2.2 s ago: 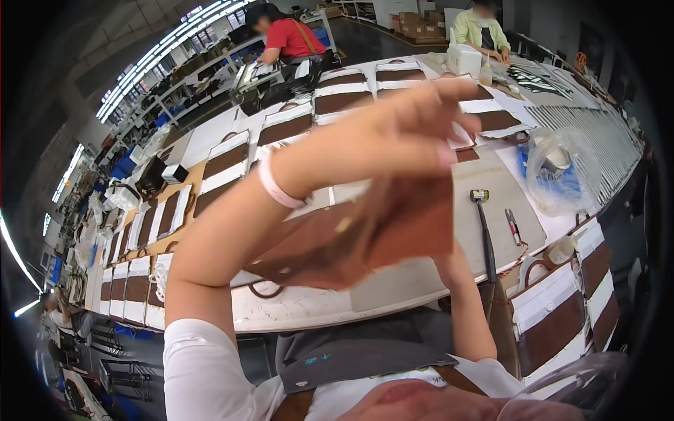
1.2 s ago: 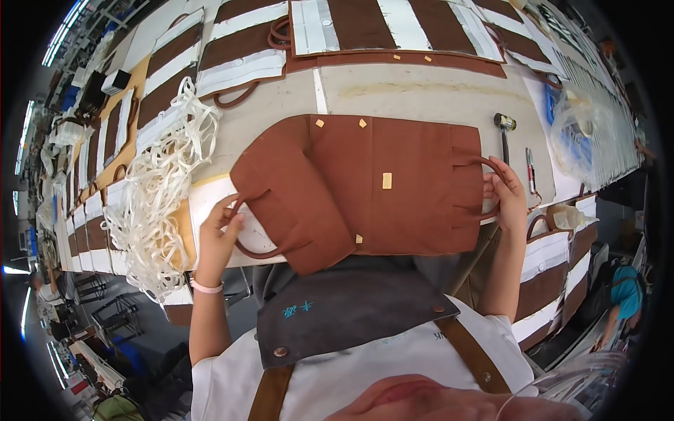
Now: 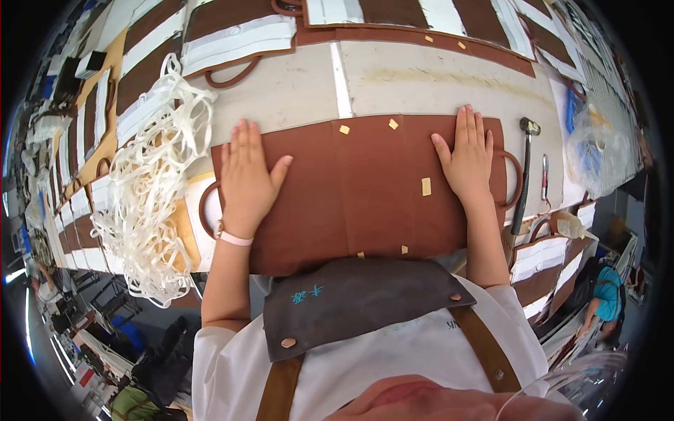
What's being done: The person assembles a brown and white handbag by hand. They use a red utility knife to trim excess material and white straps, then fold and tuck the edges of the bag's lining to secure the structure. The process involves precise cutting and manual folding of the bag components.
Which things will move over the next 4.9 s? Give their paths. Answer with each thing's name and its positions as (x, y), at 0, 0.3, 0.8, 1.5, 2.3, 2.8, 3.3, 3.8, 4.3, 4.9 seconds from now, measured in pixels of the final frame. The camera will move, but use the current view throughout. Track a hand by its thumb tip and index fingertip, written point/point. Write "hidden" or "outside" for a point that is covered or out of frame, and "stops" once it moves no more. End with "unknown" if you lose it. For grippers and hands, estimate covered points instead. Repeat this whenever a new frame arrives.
brown and white handbag panel with handles: (371, 192) (367, 187) (369, 187) (387, 170) (399, 125) (398, 149) (392, 146) stops
red and black thread snips: (544, 177) (544, 177) (544, 177) (544, 177) (544, 177) (544, 177) (544, 177) (544, 177) (544, 177) (536, 160)
left hand: (283, 157)/(251, 123) (254, 167)/(232, 135) (209, 199)/(208, 180) (188, 208)/(183, 189) (222, 205)/(206, 179) (242, 210)/(230, 187) (235, 210)/(227, 189) (225, 211)/(218, 189) (242, 222)/(232, 209) (235, 199)/(228, 182)
right hand: (435, 137)/(464, 109) (456, 137)/(482, 114) (509, 161)/(507, 143) (528, 160)/(527, 153) (539, 148)/(539, 137) outside outside outside (546, 174)/(547, 165) (533, 166)/(536, 166)

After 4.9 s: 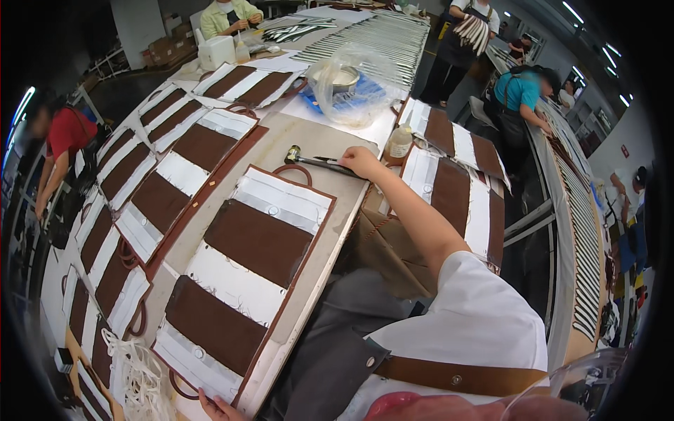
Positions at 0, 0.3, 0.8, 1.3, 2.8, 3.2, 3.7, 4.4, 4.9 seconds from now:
red and black thread snips: (331, 160) (373, 144) (366, 239) (336, 218) (243, 340) (235, 360) (232, 360) stops
left hand: (215, 396)/(204, 390) (220, 403)/(203, 394) (224, 400)/(209, 391) (224, 402)/(206, 394) (229, 397)/(213, 391) (230, 393)/(213, 387) (232, 391)/(203, 389) (225, 374)/(207, 356) (232, 371)/(218, 350)
right hand: (337, 164)/(342, 160) (385, 149)/(381, 154) (398, 221)/(374, 226) (376, 205)/(363, 206) (256, 325)/(244, 332) (233, 333)/(240, 344) (231, 333)/(234, 338) (220, 338)/(227, 338) (221, 329)/(230, 333)

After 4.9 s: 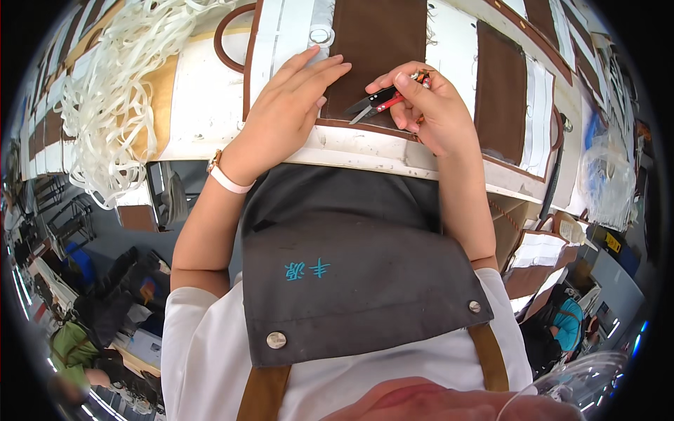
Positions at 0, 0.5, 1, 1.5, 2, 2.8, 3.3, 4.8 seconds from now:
red and black thread snips: (379, 101) (364, 98) (387, 106) (361, 93) (366, 95) (372, 93) (411, 96) (364, 91)
left hand: (314, 96)/(346, 67) (319, 96)/(348, 65) (325, 98)/(349, 64) (322, 97)/(348, 61) (321, 96)/(347, 59) (318, 95)/(344, 60) (321, 95)/(347, 58) (305, 90)/(327, 53)
right hand: (400, 70)/(391, 82) (390, 69)/(375, 83) (390, 60)/(385, 79) (383, 56)/(371, 68) (381, 55)/(373, 70) (382, 53)/(376, 70) (431, 62)/(420, 77) (386, 54)/(370, 70)

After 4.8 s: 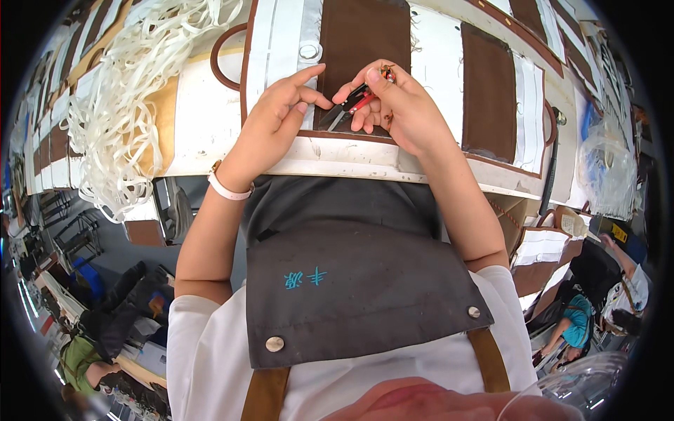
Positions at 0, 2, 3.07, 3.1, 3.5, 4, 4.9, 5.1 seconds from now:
red and black thread snips: (354, 103) (372, 126) (417, 112) (413, 114) (386, 124) (382, 123) (517, 149) (546, 183)
left hand: (300, 105)/(318, 69) (317, 110)/(338, 66) (312, 107)/(328, 65) (313, 107)/(328, 65) (325, 112)/(334, 69) (339, 115)/(346, 71) (324, 112)/(339, 86) (343, 145)/(348, 132)
right hand: (372, 66)/(359, 82) (361, 115)/(359, 123) (426, 92)/(409, 103) (429, 86)/(412, 98) (405, 104)/(391, 112) (417, 103)/(399, 112) (546, 159)/(526, 149) (538, 174)/(539, 169)

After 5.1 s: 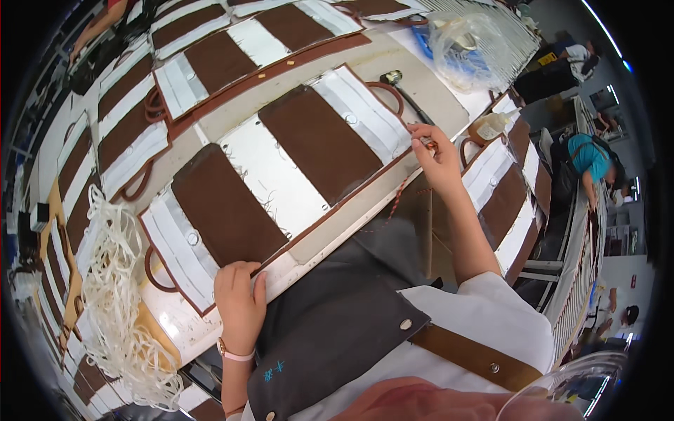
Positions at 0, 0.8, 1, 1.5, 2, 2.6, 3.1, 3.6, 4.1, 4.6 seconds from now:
red and black thread snips: (425, 141) (415, 123) stops
left hand: (261, 277)/(256, 268) (260, 270)/(253, 268) (263, 268)/(255, 269) (262, 276)/(257, 269) (246, 286)/(247, 270) (251, 293)/(256, 275) (252, 285)/(255, 269) (261, 285)/(261, 273) (252, 278)/(248, 268) (256, 274)/(251, 266)
right hand: (414, 142)/(412, 137) (223, 254)/(199, 231) (216, 261)/(188, 232) (218, 256)/(190, 225) unknown

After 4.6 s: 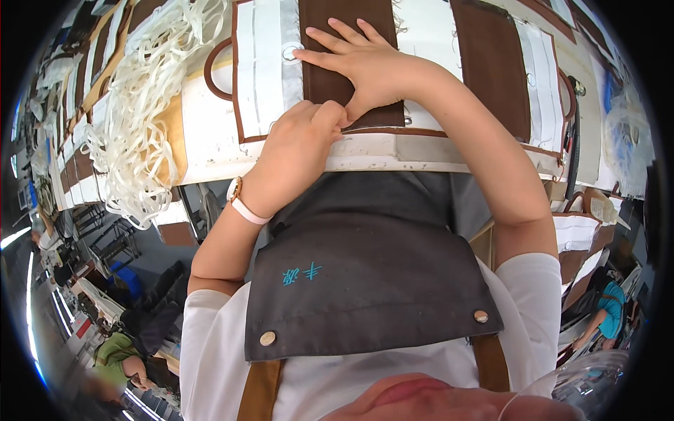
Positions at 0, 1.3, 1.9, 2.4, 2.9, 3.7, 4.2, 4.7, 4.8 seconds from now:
brown and white handbag panel with handles: (430, 58) (430, 58) (430, 58) (430, 58) (430, 58) (430, 58) (430, 58) (426, 59) (415, 72)
left hand: (336, 133)/(339, 121) (345, 128)/(347, 121) (338, 134)/(341, 128) (338, 132)/(337, 130) (329, 134)/(332, 131) (326, 127)/(327, 126) (324, 145)/(335, 125) (343, 173)/(351, 140) (332, 173)/(340, 156)
right hand: (350, 119)/(296, 55) (346, 107)/(295, 49) (338, 99)/(301, 47) unknown

